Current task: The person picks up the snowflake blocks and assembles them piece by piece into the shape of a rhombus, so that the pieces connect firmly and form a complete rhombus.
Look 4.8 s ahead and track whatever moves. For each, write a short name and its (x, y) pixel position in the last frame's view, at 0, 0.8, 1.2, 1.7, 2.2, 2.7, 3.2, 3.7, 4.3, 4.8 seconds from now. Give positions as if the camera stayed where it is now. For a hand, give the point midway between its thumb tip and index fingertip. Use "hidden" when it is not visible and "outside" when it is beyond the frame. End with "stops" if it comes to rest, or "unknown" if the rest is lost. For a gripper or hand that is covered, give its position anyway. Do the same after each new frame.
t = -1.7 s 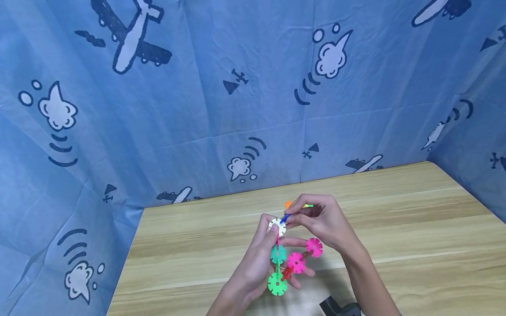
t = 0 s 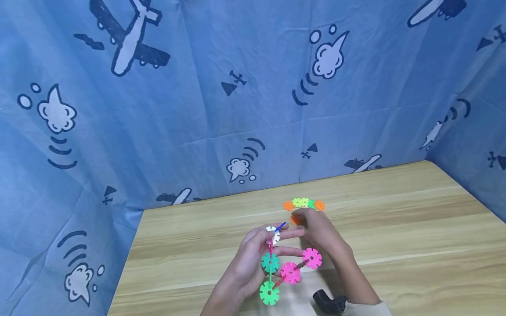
blue snowflake block: (281, 227) (276, 221) (274, 220) (274, 219) (274, 220) (275, 222) (275, 224) stops
orange snowflake block: (296, 219) (297, 223) (292, 213) (290, 208) (285, 213) (283, 214) (282, 216) (281, 217) (279, 217) (276, 218)
left hand: (291, 229) (288, 220) (288, 219) (288, 218) (287, 218) (291, 219) (290, 220) (291, 221) (290, 220) (286, 219)
right hand: (303, 224) (305, 226) (300, 214) (297, 209) (294, 214) (293, 213) (291, 215) (289, 215) (287, 215) (286, 217)

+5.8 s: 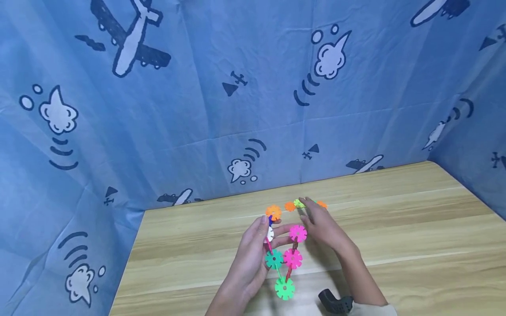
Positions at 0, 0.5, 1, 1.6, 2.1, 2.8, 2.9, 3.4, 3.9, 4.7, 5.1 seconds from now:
blue snowflake block: (270, 220) (269, 221) (271, 221) (273, 224) (276, 228) (277, 228) (277, 228) (277, 226) (271, 223) stops
orange snowflake block: (274, 212) (272, 213) (273, 214) (276, 216) (281, 219) (283, 221) (283, 221) (281, 219) (274, 216) stops
orange snowflake block: (322, 205) (318, 219) (313, 215) (300, 206) (293, 206) (288, 209) (287, 209) (285, 207) (276, 205) stops
green snowflake block: hidden (310, 215) (310, 218) (310, 222) (310, 222) hidden hidden hidden hidden (307, 229) (301, 223)
right hand: (309, 209) (322, 219) (317, 218) (307, 206) (300, 207) (295, 209) (294, 209) (294, 202) (308, 212) (320, 230) (312, 224)

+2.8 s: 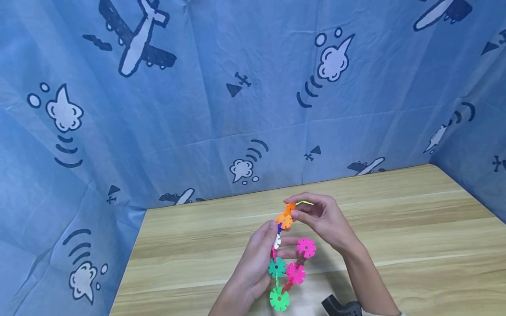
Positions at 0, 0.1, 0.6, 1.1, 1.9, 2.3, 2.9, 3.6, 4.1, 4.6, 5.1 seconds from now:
multicolored snowflake block assembly: (287, 261) (287, 261) (289, 259) (285, 253) (287, 253) (286, 252) (285, 250) (285, 250) (284, 251) stops
blue snowflake block: (279, 228) (279, 228) (279, 226) (273, 223) (274, 224) (273, 225) (272, 225) (271, 225) (271, 225) (270, 226) (266, 225)
orange snowflake block: (285, 221) (285, 221) (283, 219) (276, 216) (277, 217) (275, 217) (274, 216) (273, 216) (274, 217) (274, 217) (270, 215)
orange snowflake block: (290, 209) (290, 209) (287, 207) (279, 205) (280, 206) (278, 207) (277, 207) (276, 207) (277, 207) (276, 207) (272, 204)
green snowflake block: hidden hidden hidden hidden (308, 229) (302, 224) (297, 218) (295, 217) (292, 219) stops
right hand: (296, 210) (296, 210) (296, 203) (309, 213) (321, 231) (313, 225) (309, 217) (303, 216) (301, 219) stops

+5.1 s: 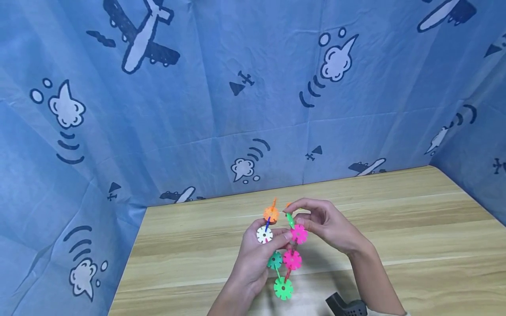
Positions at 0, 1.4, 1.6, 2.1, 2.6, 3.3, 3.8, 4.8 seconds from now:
orange snowflake block: (274, 204) (270, 201) (267, 200) (265, 198) (265, 197) (268, 198) (270, 199) (272, 202)
green snowflake block: (290, 220) (287, 218) (284, 217) (282, 216) (281, 216) (284, 217) (287, 220) (287, 225)
left hand: (292, 226) (288, 224) (286, 222) (284, 218) (280, 215) (284, 217) (289, 217) (290, 219)
right hand: (299, 219) (304, 206) (304, 198) (297, 208) (298, 219) (300, 201) (297, 200) (292, 215)

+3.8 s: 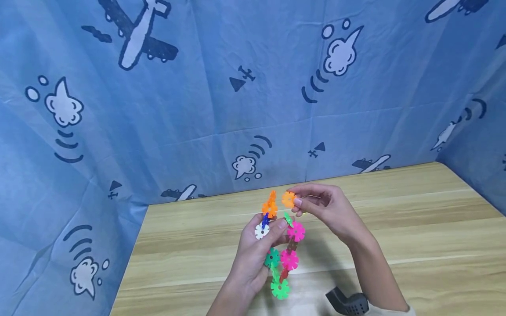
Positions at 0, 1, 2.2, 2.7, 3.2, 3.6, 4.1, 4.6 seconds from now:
light orange snowflake block: (289, 199) (285, 212) (286, 210) (284, 208) (283, 208) (285, 211) (287, 213) (289, 214)
yellow-green snowflake block: (302, 207) (302, 207) (302, 207) (302, 207) (302, 213) (301, 220) (302, 215) (298, 203)
left hand: (291, 216) (292, 218) (282, 215) (280, 212) (279, 211) (283, 213) (285, 215) (290, 217)
right hand: (300, 199) (295, 214) (308, 195) (309, 203) (308, 217) (312, 223) (311, 215) (309, 203)

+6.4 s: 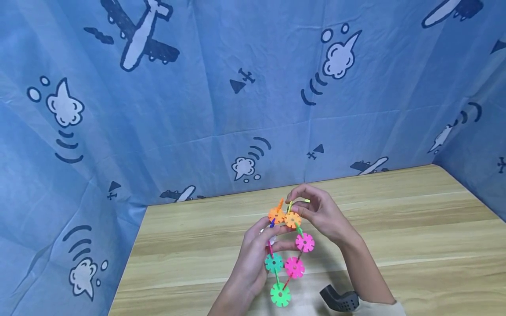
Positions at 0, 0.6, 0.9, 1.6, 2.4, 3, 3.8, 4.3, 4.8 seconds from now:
yellow-green snowflake block: (305, 200) (305, 200) (305, 200) (305, 200) (305, 200) (305, 200) (305, 200) (306, 209) (309, 222)
right hand: (298, 206) (296, 204) (295, 205) (295, 207) (293, 207) (295, 204) (312, 201) (312, 213) (316, 224)

